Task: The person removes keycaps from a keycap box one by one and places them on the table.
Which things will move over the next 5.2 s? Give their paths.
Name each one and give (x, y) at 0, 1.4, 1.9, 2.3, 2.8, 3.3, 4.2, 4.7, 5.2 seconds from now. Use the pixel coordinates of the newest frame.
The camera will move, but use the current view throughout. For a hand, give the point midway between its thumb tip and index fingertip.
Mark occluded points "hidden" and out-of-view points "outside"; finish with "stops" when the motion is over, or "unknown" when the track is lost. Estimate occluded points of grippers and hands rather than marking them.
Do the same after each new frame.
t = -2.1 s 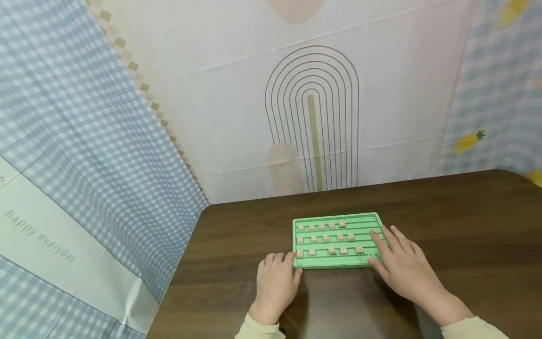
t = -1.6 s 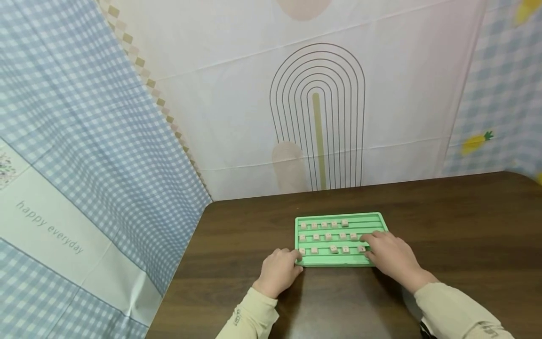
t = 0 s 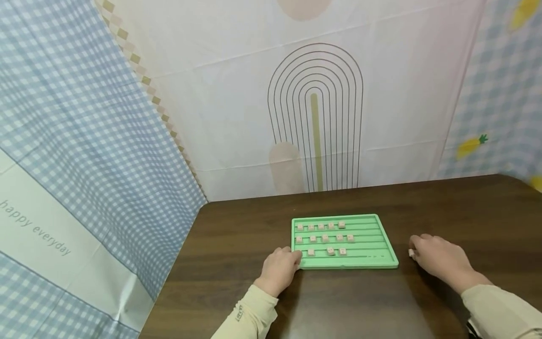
pale pink keycap: (343, 251) hidden (420, 244) (425, 255) stops
pale pink keycap: (330, 251) (330, 251) (330, 251) (330, 251) (330, 251) (329, 249) (369, 228) (438, 249) (440, 254)
right hand: (412, 251) (351, 240) (418, 243) (424, 253) (363, 244) (330, 246) (370, 228) (440, 249) unknown

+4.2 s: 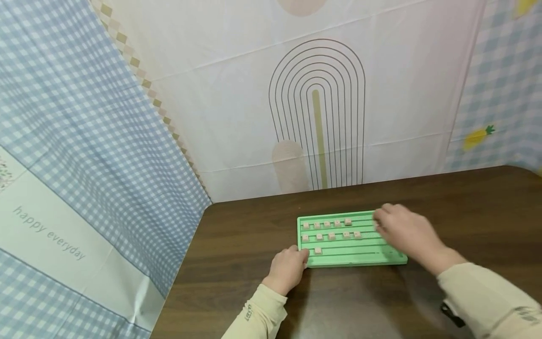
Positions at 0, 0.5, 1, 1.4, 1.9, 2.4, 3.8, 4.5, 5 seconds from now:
pale pink keycap: (377, 225) (449, 244) (452, 250) stops
pale pink keycap: (318, 250) (318, 250) (318, 250) (318, 250) (318, 250) (318, 250) hidden (468, 251) (468, 251)
right hand: (378, 225) (451, 245) unknown

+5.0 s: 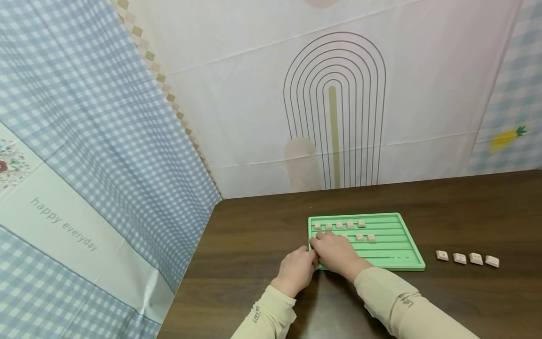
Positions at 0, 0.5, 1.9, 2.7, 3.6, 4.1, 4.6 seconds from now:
pale pink keycap: (316, 252) (342, 232) hidden (432, 253) stops
pale pink keycap: (371, 238) (371, 238) (371, 238) (369, 237) (420, 236) stops
right hand: (318, 251) (344, 237) (390, 239) (369, 236) (419, 236) (403, 229) (358, 234)

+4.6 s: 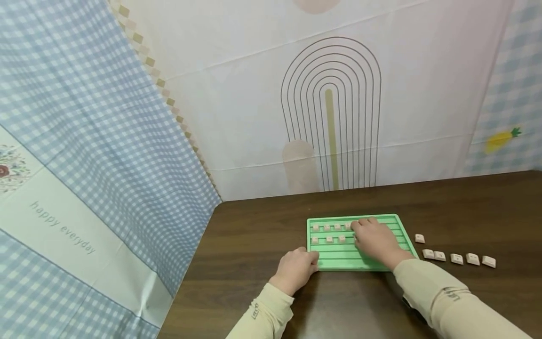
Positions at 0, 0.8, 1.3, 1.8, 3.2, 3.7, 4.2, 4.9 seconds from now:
pale pink keycap: (356, 237) (363, 228) hidden hidden hidden (430, 238) stops
pale pink keycap: (342, 239) (342, 239) (342, 239) (342, 239) (379, 217) (445, 235) stops
right hand: (356, 235) (366, 229) unknown

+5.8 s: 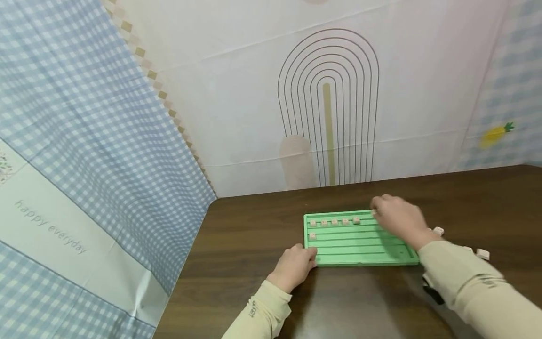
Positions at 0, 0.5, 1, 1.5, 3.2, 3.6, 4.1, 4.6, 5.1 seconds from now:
pale pink keycap: (373, 213) (399, 219) (426, 226) (454, 233) stops
pale pink keycap: (313, 236) (313, 236) (313, 236) (313, 236) hidden hidden (469, 232) stops
pale pink keycap: (356, 220) (356, 220) (356, 220) (356, 220) (356, 220) (356, 220) (356, 220) (356, 217) (387, 235)

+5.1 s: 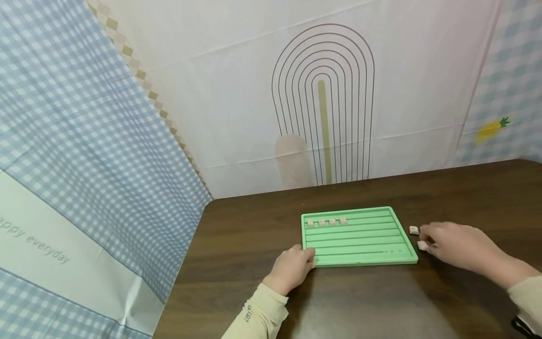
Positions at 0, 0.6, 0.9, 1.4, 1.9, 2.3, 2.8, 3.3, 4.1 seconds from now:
pale pink keycap: (386, 235) (430, 261) stops
pale pink keycap: (343, 220) (343, 220) (343, 220) (342, 221) (348, 219) (388, 236) (446, 261) stops

